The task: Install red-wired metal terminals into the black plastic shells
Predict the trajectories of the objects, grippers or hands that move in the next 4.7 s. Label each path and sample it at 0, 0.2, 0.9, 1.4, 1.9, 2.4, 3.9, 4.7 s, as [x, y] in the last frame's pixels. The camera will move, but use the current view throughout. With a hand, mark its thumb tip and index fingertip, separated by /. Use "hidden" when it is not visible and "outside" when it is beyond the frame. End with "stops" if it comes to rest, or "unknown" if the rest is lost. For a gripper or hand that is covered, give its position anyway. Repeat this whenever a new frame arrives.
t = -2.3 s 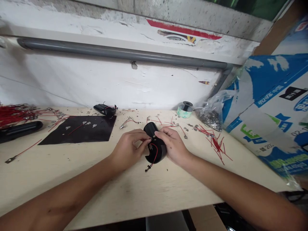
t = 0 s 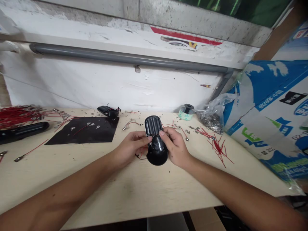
black plastic shell: [155, 141] [155, 142] [146, 134] [151, 143] [152, 143] [154, 143] [158, 146] [157, 145]
red wire with metal terminals: [140, 156] [141, 158] [133, 147] hidden hidden hidden [142, 160] [144, 154]
small green tool: hidden hidden hidden hidden hidden hidden [167, 128] [164, 133]
left hand: [154, 137]/[154, 142] [154, 138]/[153, 143] [147, 129]/[145, 128] [145, 138]/[143, 127] [152, 138]/[153, 135] [149, 134]/[152, 138] [151, 136]/[153, 142] [151, 136]/[152, 143]
right hand: [161, 131]/[162, 140] [160, 132]/[161, 141] [168, 125]/[168, 123] [177, 128]/[175, 129] [159, 135]/[157, 135] [170, 125]/[165, 121] [161, 127]/[163, 132] [156, 133]/[161, 143]

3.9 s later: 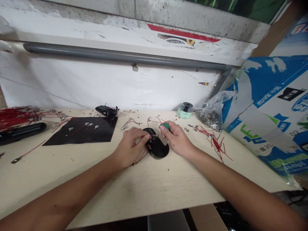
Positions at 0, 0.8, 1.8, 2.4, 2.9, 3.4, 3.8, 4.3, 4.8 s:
black plastic shell: [156, 144] [155, 144] [155, 144] [155, 144] [154, 144] [154, 144] [154, 143] [152, 146] [152, 150]
red wire with metal terminals: [141, 158] [143, 153] hidden hidden hidden [143, 154] [140, 156] [135, 160] [145, 137]
small green tool: [165, 126] [162, 132] [161, 133] [165, 129] [159, 134] [158, 135] [161, 130] hidden hidden
left hand: [149, 135]/[151, 141] [149, 135]/[150, 142] [149, 135]/[150, 142] [150, 135]/[151, 134] [152, 136]/[150, 141] [152, 137]/[151, 143] [152, 136]/[150, 142] [152, 137]/[149, 141] [151, 140]/[151, 142]
right hand: [159, 126]/[161, 131] [155, 132]/[160, 142] [155, 134]/[160, 140] [158, 128]/[163, 134] [154, 133]/[155, 139] [153, 136]/[154, 141] [159, 129]/[157, 131] [155, 136]/[162, 145] [155, 136]/[161, 142]

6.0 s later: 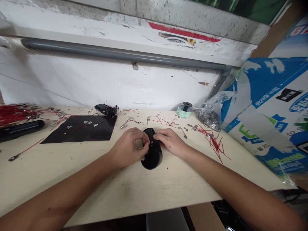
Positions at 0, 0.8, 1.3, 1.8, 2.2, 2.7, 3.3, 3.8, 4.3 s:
black plastic shell: [152, 150] [152, 149] [153, 150] [157, 151] [157, 151] [152, 139] [146, 138] [147, 140] [147, 141]
red wire with metal terminals: [146, 144] [145, 137] [146, 137] [138, 167] [139, 167] [133, 154] [132, 155] [132, 158] [130, 162]
small green tool: hidden hidden hidden hidden hidden hidden [158, 133] [156, 140] [156, 143]
left hand: [149, 142]/[149, 145] [151, 140]/[150, 143] [152, 141]/[151, 144] [153, 144]/[152, 148] [154, 144]/[151, 148] [151, 131]/[154, 130] [149, 131]/[151, 128] [150, 132]/[151, 130] [151, 135]/[151, 133]
right hand: [154, 136]/[160, 142] [154, 136]/[160, 142] [154, 136]/[161, 142] [156, 135]/[162, 142] [156, 135]/[161, 142] [157, 127]/[160, 136] [155, 131]/[155, 125] [152, 134]/[154, 134] [150, 137]/[154, 137]

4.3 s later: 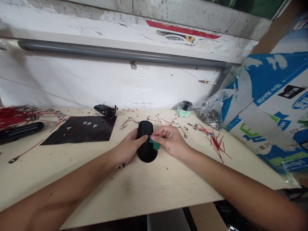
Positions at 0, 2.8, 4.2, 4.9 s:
black plastic shell: [20, 132] [83, 128] [154, 119] [154, 114]
red wire with metal terminals: [128, 120] [128, 120] [126, 117] [120, 124]
small green tool: [155, 143] hidden [168, 140] [168, 142]
left hand: [150, 135]/[150, 133] [99, 135]/[121, 125] [123, 121]/[126, 116] [135, 123]/[135, 123]
right hand: [149, 137]/[154, 137] [193, 203]/[202, 217] [161, 128]/[163, 135] [159, 130]/[161, 132]

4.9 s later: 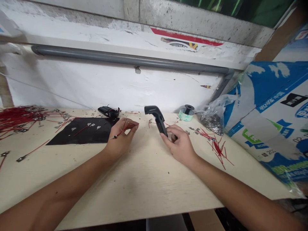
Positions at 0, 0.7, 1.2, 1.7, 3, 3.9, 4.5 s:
black plastic shell: [157, 118] [152, 129] [147, 138] [147, 136] [148, 139] [150, 140] [150, 141]
red wire with metal terminals: [123, 126] [128, 131] [130, 129] [135, 137] [132, 123] [151, 144] [152, 141]
small green tool: [170, 146] [170, 149] [165, 145] [163, 148] [164, 148] hidden hidden
left hand: [138, 126]/[138, 126] [145, 130]/[144, 128] [144, 129]/[142, 128] [149, 132]/[146, 131] [148, 130]/[147, 133] [144, 137]/[150, 135] [144, 137]/[148, 136]
right hand: [162, 134]/[163, 136] [158, 137]/[156, 138] [151, 146]/[151, 145] [146, 150]/[151, 146] [148, 151]/[151, 147] [154, 140]/[153, 144] [153, 141]/[152, 144]

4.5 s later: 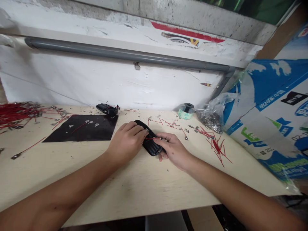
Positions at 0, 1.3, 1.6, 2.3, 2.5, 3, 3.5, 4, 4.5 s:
black plastic shell: [149, 139] [154, 157] [153, 139] [152, 141] stops
red wire with metal terminals: [152, 139] [162, 145] [152, 130] [152, 132] stops
left hand: [143, 135]/[147, 134] [154, 148]/[159, 156] [151, 137]/[157, 134] [150, 138]/[157, 139] stops
right hand: [152, 139]/[151, 141] [161, 139]/[161, 146] [170, 126]/[170, 123] [154, 143]/[151, 143] [153, 144]/[148, 141] [153, 143]/[150, 142] [159, 145]/[148, 144] [156, 146]/[147, 147] [156, 142]/[152, 138]

